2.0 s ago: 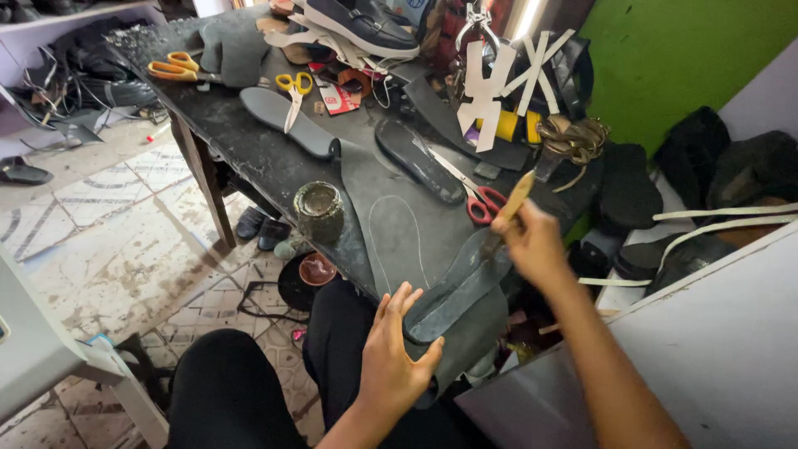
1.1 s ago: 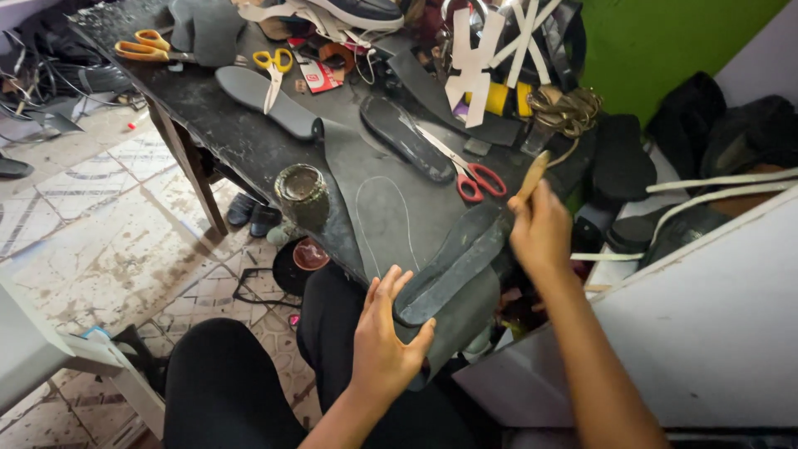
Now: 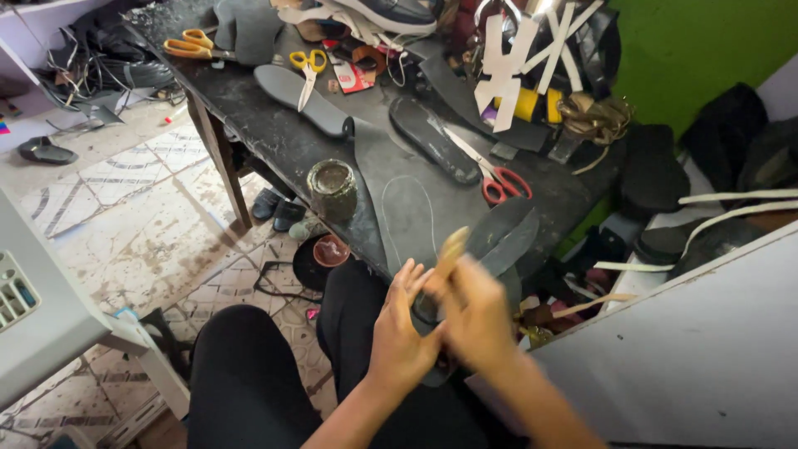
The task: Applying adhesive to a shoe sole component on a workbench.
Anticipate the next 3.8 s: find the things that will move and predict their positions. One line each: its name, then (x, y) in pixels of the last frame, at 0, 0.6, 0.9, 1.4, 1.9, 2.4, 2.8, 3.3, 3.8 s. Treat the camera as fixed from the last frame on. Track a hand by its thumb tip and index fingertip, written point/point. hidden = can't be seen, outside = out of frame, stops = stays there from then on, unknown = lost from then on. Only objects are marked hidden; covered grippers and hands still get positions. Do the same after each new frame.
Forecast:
wooden-handled glue brush: (443, 264) (438, 298) (442, 302) (477, 256) (455, 272) (532, 229) (636, 268) (548, 240) (409, 244)
dark grey insole: (486, 253) (486, 252) (487, 257) (473, 269) (489, 256) (473, 268) (485, 258) stops
left hand: (446, 327)/(407, 261) (450, 322)/(398, 258) (449, 321)/(397, 263) (456, 322)/(400, 263) (457, 324)/(402, 265) (458, 323)/(405, 266) (442, 319)/(410, 259) (251, 321)/(163, 272) (359, 210)/(294, 159)
right hand: (431, 283)/(434, 276) (435, 296)/(440, 292) (435, 308)/(434, 305) (458, 265)/(461, 256) (439, 285)/(444, 272) (509, 239)/(519, 237) (614, 245)/(627, 244) (538, 237)/(558, 229) (415, 265)/(420, 235)

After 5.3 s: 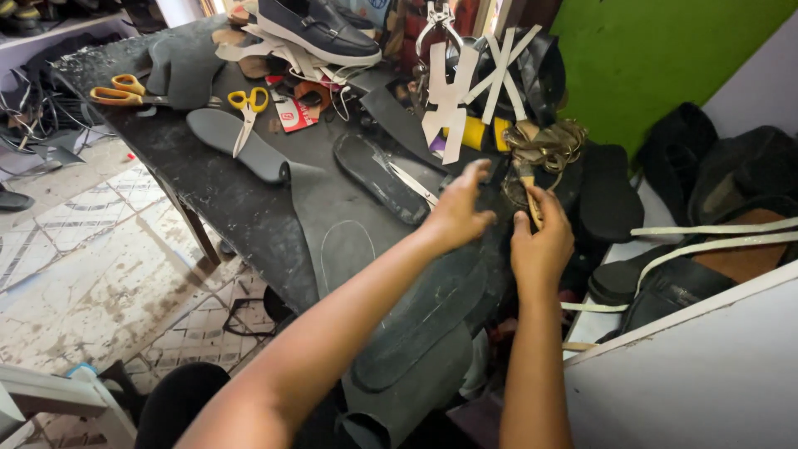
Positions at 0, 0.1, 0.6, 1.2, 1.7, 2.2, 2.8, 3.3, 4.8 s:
glue tin can: (516, 191) (516, 191) (516, 191) (516, 191) (516, 191) (516, 191) (516, 191) (516, 191) (336, 367)
dark grey insole: (420, 324) (420, 324) (420, 324) (410, 331) (158, 237) (182, 190) (174, 188) (179, 194) (179, 194)
left hand: (496, 219)/(488, 164) (469, 215)/(461, 155) (302, 304)/(278, 275) (396, 379)/(343, 313) (173, 278)/(71, 286) (240, 194)/(143, 198) (234, 214)/(158, 217) (352, 293)/(344, 266) (349, 392)/(313, 322)
right hand: (520, 216)/(534, 189) (516, 219)/(539, 184) (521, 306)/(544, 285) (423, 438)/(434, 430) (348, 447)/(350, 445) (369, 418)/(363, 425) (348, 442)/(348, 442) (520, 268)/(571, 256) (341, 390)/(360, 331)

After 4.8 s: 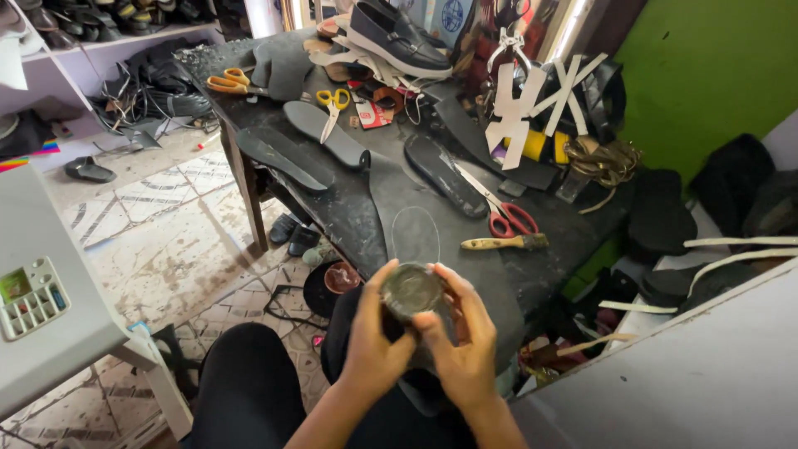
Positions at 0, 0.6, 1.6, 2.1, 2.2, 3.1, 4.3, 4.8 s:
wooden-handled glue brush: (504, 242) (512, 219) (496, 297) (543, 281) (568, 314) (454, 397) (483, 345) (464, 289)
glue tin can: (411, 299) (400, 315) (438, 367) (433, 379) (426, 370) (421, 359) (402, 332) (382, 313)
left hand: (417, 326)/(394, 263) (428, 348)/(387, 288) (426, 408)/(420, 313) (418, 415)/(406, 306) (417, 406)/(395, 297) (414, 397)/(395, 291) (399, 367)/(370, 283) (382, 343)/(345, 275)
right hand: (419, 312)/(439, 267) (509, 233)/(509, 217) (468, 303)/(467, 317) (513, 280)/(503, 271) (556, 302)/(548, 277) (461, 414)/(442, 380) (523, 336)/(511, 346) (501, 286)/(497, 305)

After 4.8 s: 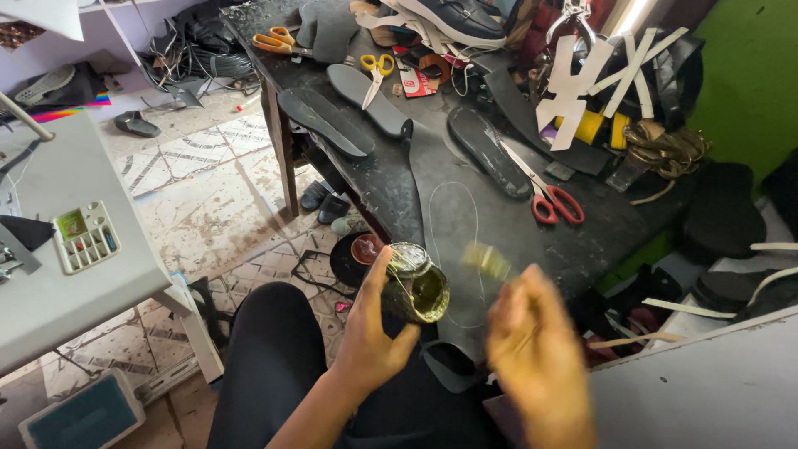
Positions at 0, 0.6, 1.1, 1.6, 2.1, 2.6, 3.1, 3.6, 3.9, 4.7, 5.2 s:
wooden-handled glue brush: (505, 274) (759, 113) (564, 191) (524, 227) (511, 206) (527, 206) (571, 280) (627, 307) (626, 316) (620, 314) (509, 189)
glue tin can: (416, 291) (393, 179) stops
grey leather sheet with traced sole outline: (471, 241) (471, 241) (471, 241) (471, 241) (471, 241) (480, 243) (478, 241) (490, 248) (488, 249) (480, 261) (480, 261)
left hand: (411, 321)/(381, 248) (412, 201)/(351, 148) (412, 196)/(348, 148) (402, 210)/(354, 180) (437, 275)/(431, 247) (456, 267)/(436, 226) (493, 283)/(481, 235) (517, 348)/(511, 298) (527, 345)/(520, 298) (483, 351)/(487, 347) (423, 230)/(432, 211)
right hand: (543, 275)/(538, 294) (786, 178)/(774, 149) (604, 214)/(578, 205) (554, 226)/(539, 231) (537, 191)/(517, 201) (547, 194)/(537, 206) (598, 277)/(579, 280) (664, 302)/(638, 302) (669, 315)/(645, 314) (644, 313)/(626, 311) (504, 189)/(505, 186)

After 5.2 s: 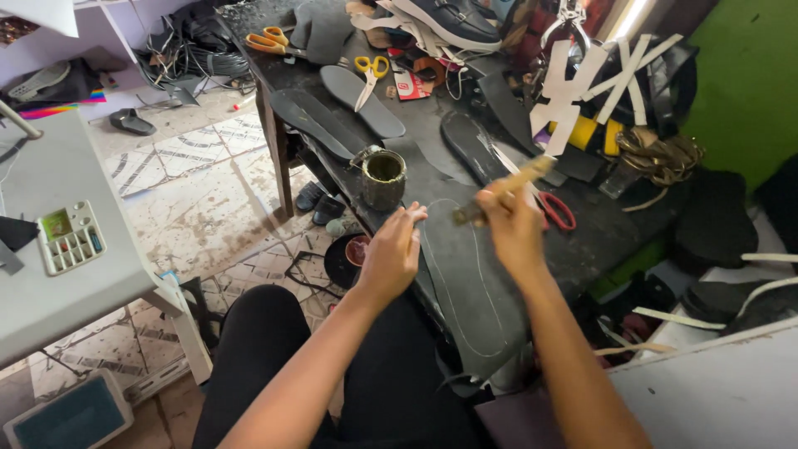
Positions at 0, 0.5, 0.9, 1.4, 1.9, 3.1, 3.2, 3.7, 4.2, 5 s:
wooden-handled glue brush: (501, 192) (456, 214) (499, 194) (456, 199) (452, 170) (437, 177) (439, 182) (434, 192) (472, 248) (511, 223)
right hand: (496, 192)/(497, 189) (450, 235)/(452, 228) (476, 211)/(476, 206) (449, 210)/(451, 201) (442, 188)/(448, 182) (432, 195)/(437, 185) (434, 199)/(438, 190) (433, 208)/(437, 199) (467, 266)/(465, 259) (486, 247)/(482, 238)

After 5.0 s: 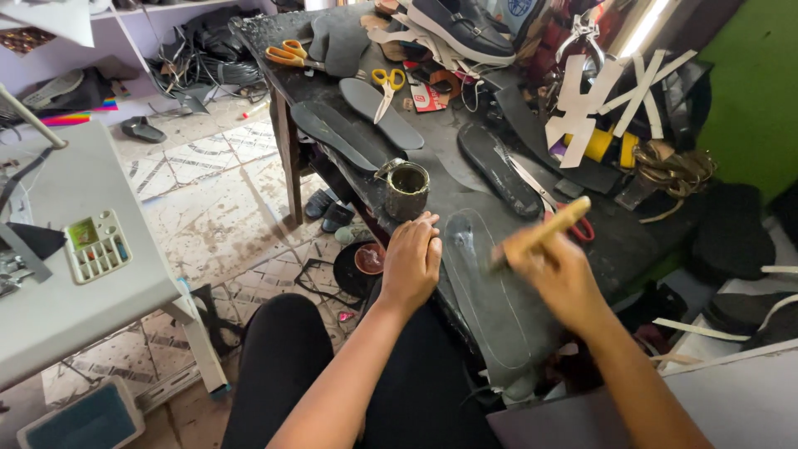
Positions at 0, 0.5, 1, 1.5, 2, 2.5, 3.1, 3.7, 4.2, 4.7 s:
wooden-handled glue brush: (534, 236) (501, 272) (627, 231) (476, 180) (434, 205) (434, 208) (430, 204) (430, 205) (475, 193) (503, 123)
glue tin can: (407, 191) (407, 191) (409, 193) (411, 198) (413, 202) (411, 204) (409, 203) (414, 204) (419, 203) (419, 198)
left hand: (433, 240)/(436, 224) (429, 245)/(437, 225) (413, 214)/(392, 203) (419, 217)/(394, 186) (412, 220)/(401, 188) (414, 219)/(401, 187) stops
right hand: (508, 259)/(503, 250) (491, 293)/(496, 284) (600, 230)/(608, 212) (472, 180)/(478, 174) (426, 203)/(422, 191) (435, 214)/(422, 204) (435, 213)/(422, 202) (426, 209)/(426, 199) (480, 191)/(481, 187) (534, 139)/(527, 135)

